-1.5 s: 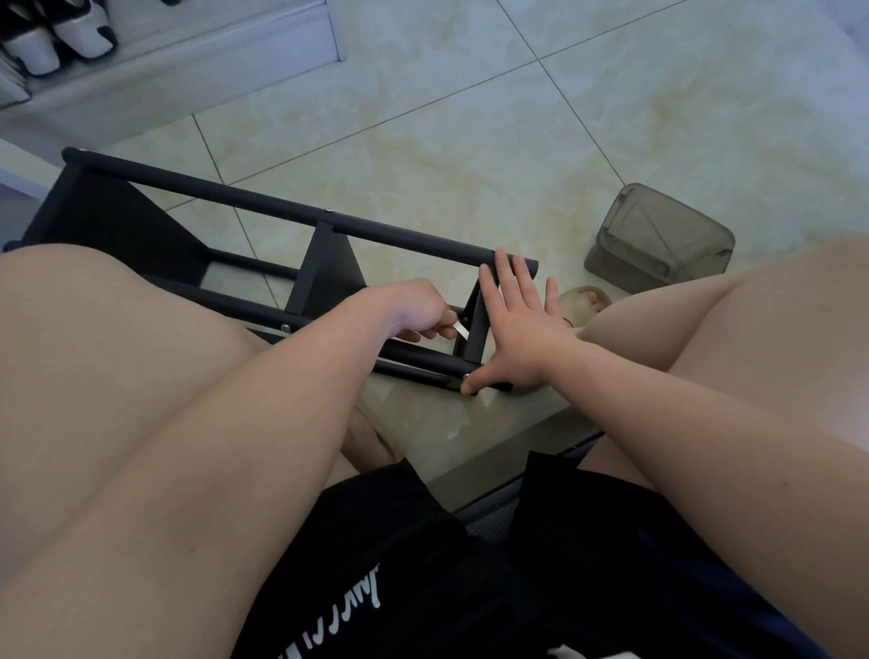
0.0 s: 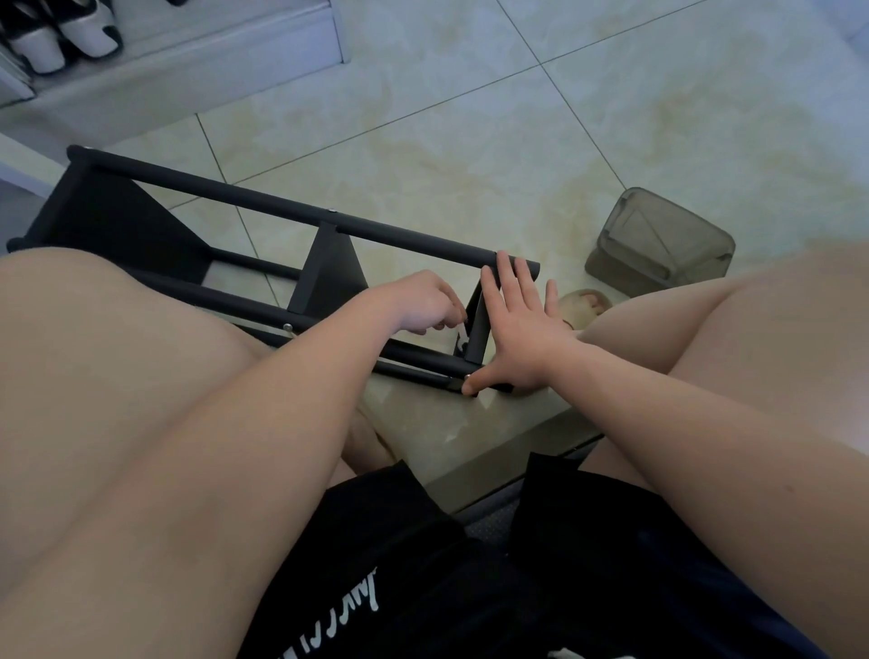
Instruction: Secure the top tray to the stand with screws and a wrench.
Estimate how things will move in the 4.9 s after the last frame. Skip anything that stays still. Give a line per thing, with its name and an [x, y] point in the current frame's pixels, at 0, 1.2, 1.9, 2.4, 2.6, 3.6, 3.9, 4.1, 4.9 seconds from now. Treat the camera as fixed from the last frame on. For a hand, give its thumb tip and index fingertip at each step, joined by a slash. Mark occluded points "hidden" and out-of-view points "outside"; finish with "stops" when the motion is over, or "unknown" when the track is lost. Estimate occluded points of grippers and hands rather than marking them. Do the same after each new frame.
black three-tier tray stand: [326, 272] [326, 272] [326, 272] [325, 271] [325, 272] [326, 273] [327, 260] [321, 253] [335, 200]
small silver wrench: [459, 329] [469, 315] [465, 325] [461, 327] [459, 329] [455, 347] [435, 277] [443, 216] [422, 154]
left hand: [453, 319]/[463, 323] [469, 306]/[471, 312] [460, 314]/[464, 319] [452, 312]/[459, 319] [450, 313]/[456, 322] [441, 347]/[446, 350] [415, 270]/[417, 279] [415, 208]/[423, 211] [395, 149]/[405, 148]
right hand: [457, 388]/[489, 264] [456, 388]/[489, 264] [455, 391]/[489, 264] [456, 390]/[489, 264] [457, 391]/[490, 265] [455, 390]/[489, 264] [458, 328]/[498, 233] [478, 282]/[493, 229] [490, 207]/[503, 168]

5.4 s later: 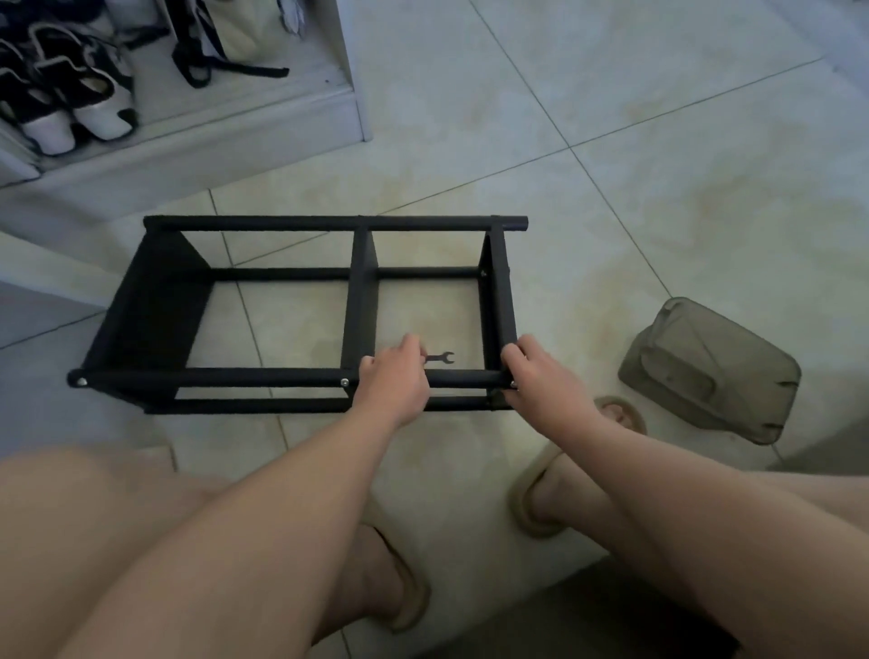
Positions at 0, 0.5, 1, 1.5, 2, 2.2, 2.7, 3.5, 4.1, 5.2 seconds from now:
black three-tier tray stand: [360, 312] [343, 299] [343, 297] [343, 297] [337, 293] stops
small silver wrench: [434, 357] [420, 343] [452, 279] [442, 315] [465, 340] [470, 332] [472, 317] [471, 313] [472, 317] [468, 328]
left hand: [410, 357]/[420, 356] [395, 351]/[403, 346] [420, 261]/[437, 278] [433, 312]/[437, 316] [456, 338]/[462, 335] [462, 331]/[468, 328] [473, 315]/[477, 318] [470, 307]/[472, 311] [471, 312]/[474, 315] [459, 326]/[463, 328]
right hand: [511, 389]/[512, 370] [491, 363]/[492, 341] [540, 318]/[530, 238] [494, 366]/[481, 274] [480, 363]/[475, 282] stops

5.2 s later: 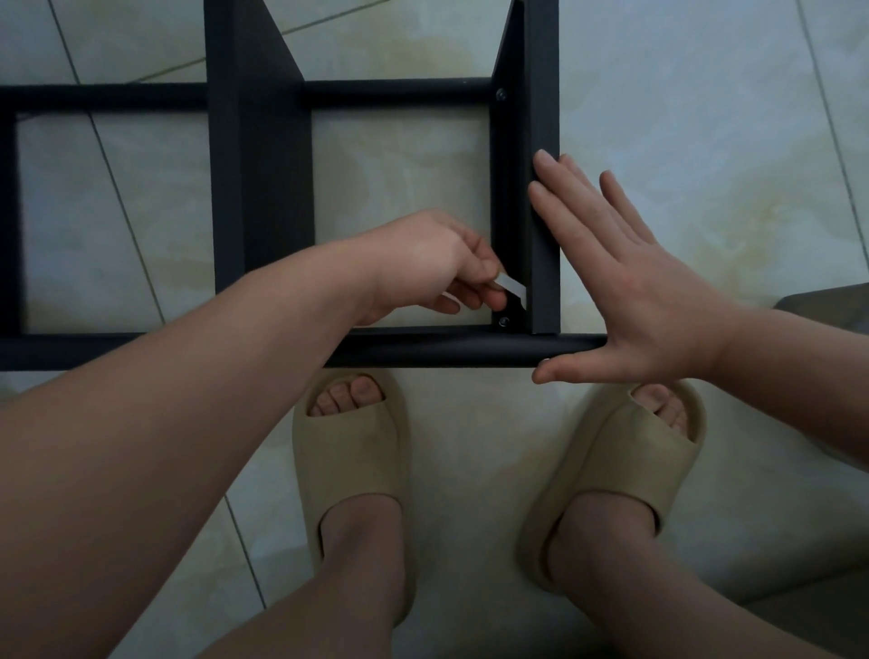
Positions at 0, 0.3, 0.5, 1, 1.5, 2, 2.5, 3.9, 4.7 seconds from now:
small silver wrench: [506, 283] [501, 292] [500, 302] [496, 302] [513, 264] [515, 258] [518, 255] [514, 272] [504, 306]
left hand: [489, 273]/[498, 283] [479, 289]/[494, 300] [476, 308]/[490, 317] [476, 311]/[489, 309] [504, 254]/[516, 263] [515, 239]/[516, 250] [519, 241]/[522, 250] [506, 257]/[514, 268] [480, 318]/[492, 326]

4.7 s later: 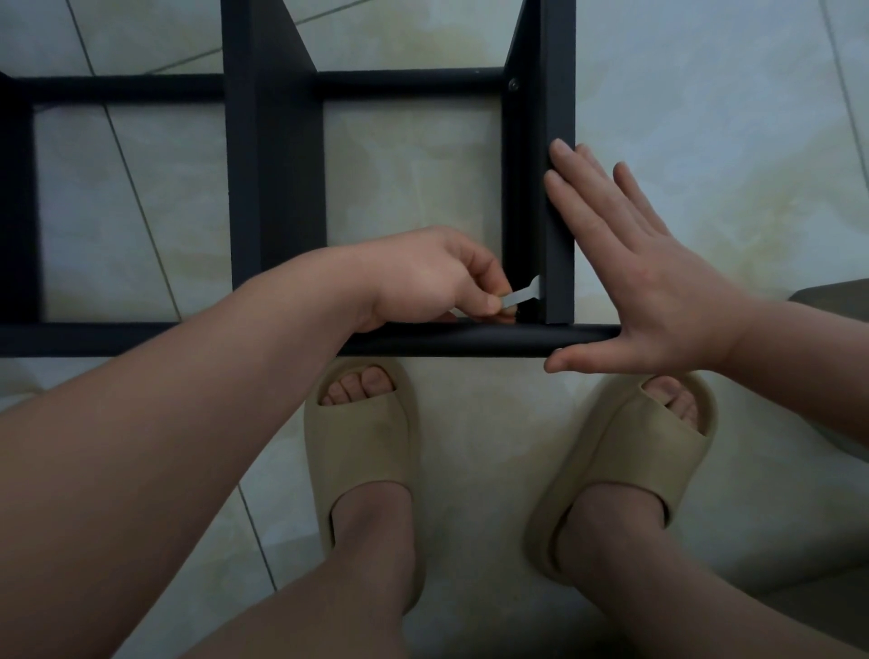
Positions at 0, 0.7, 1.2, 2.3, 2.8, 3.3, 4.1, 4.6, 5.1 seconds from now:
small silver wrench: [516, 296] [524, 269] [531, 248] [527, 258] [528, 256] [517, 276] [523, 302] [512, 295] [525, 247]
left hand: [492, 308]/[504, 315] [514, 259]/[525, 261] [536, 235]/[534, 236] [530, 236]/[533, 247] [523, 238]/[531, 254] [501, 267]/[511, 279] [505, 309]/[510, 323] [500, 280]/[516, 283] [529, 233]/[527, 227]

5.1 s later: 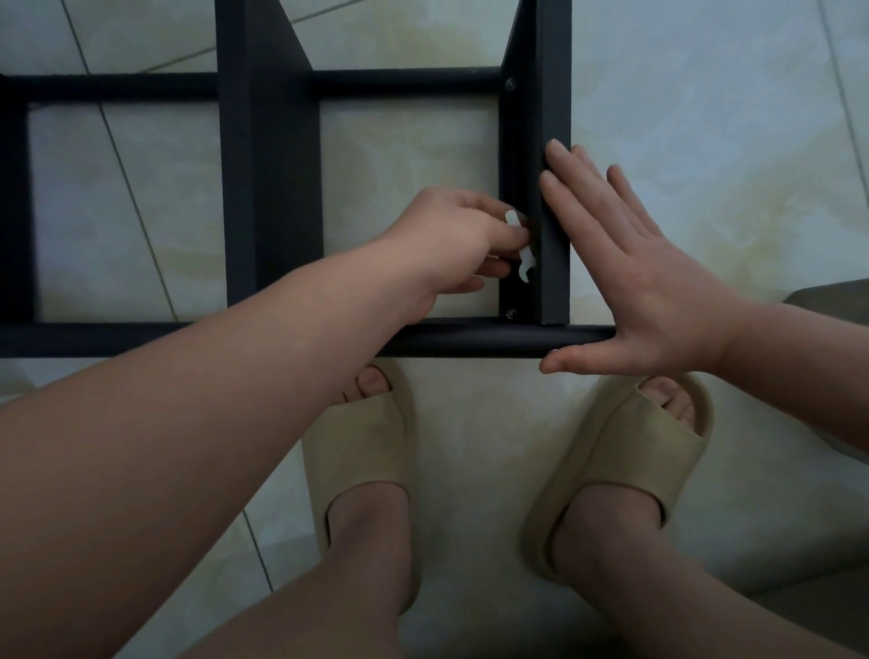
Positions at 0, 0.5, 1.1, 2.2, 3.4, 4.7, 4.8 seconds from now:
black three-tier tray stand: [267, 152] [267, 151] [268, 152] [269, 153] [264, 150] outside outside
small silver wrench: [521, 247] [529, 239] [526, 243] [518, 269] [488, 298] outside [508, 134]
left hand: [525, 234]/[523, 228] [529, 218]/[532, 235] [522, 221]/[528, 231] [504, 253]/[513, 266] [461, 304]/[470, 314] outside [374, 131]/[416, 122]
right hand: [528, 343]/[548, 173] [529, 344]/[550, 174] [530, 345]/[550, 175] [530, 345]/[550, 172] [534, 361]/[542, 179] [747, 100]/outside [768, 293]/[840, 177]

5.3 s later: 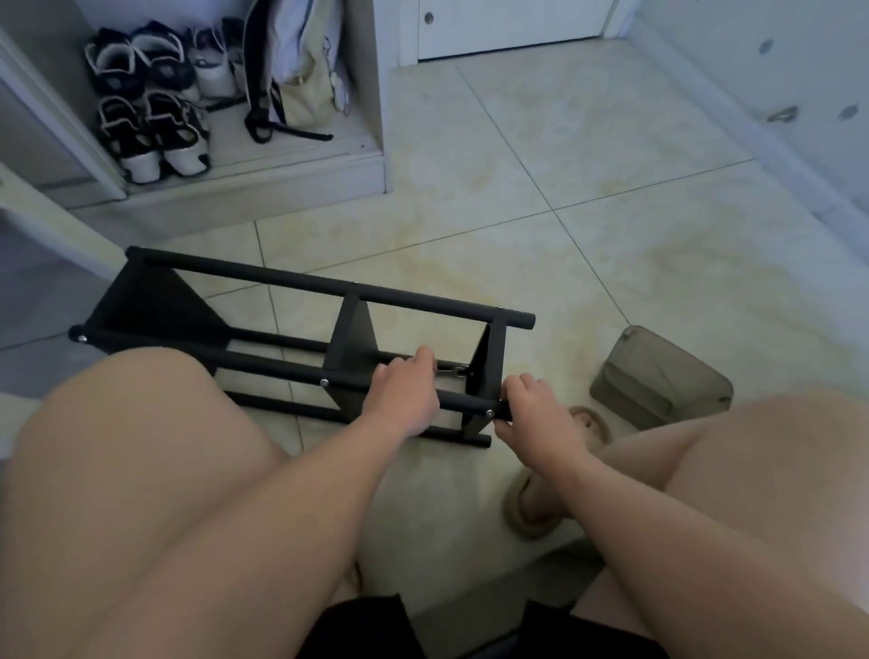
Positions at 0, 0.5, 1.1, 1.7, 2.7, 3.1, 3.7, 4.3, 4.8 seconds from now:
black three-tier tray stand: [348, 356] [345, 393] [353, 407] [360, 396] stops
small silver wrench: [449, 371] [440, 426] [446, 461] [468, 474] [487, 449] [484, 456] [483, 461] [479, 465] [474, 473]
left hand: [421, 375]/[431, 371] [415, 423]/[423, 423] [419, 457]/[425, 463] [455, 466]/[466, 472] [484, 441]/[490, 444] [479, 445]/[485, 452] [481, 451]/[487, 457] [474, 450]/[481, 460] [464, 460]/[470, 470]
right hand: [499, 417]/[504, 405] [476, 486]/[502, 434] [466, 535]/[495, 398] [469, 521]/[524, 395] stops

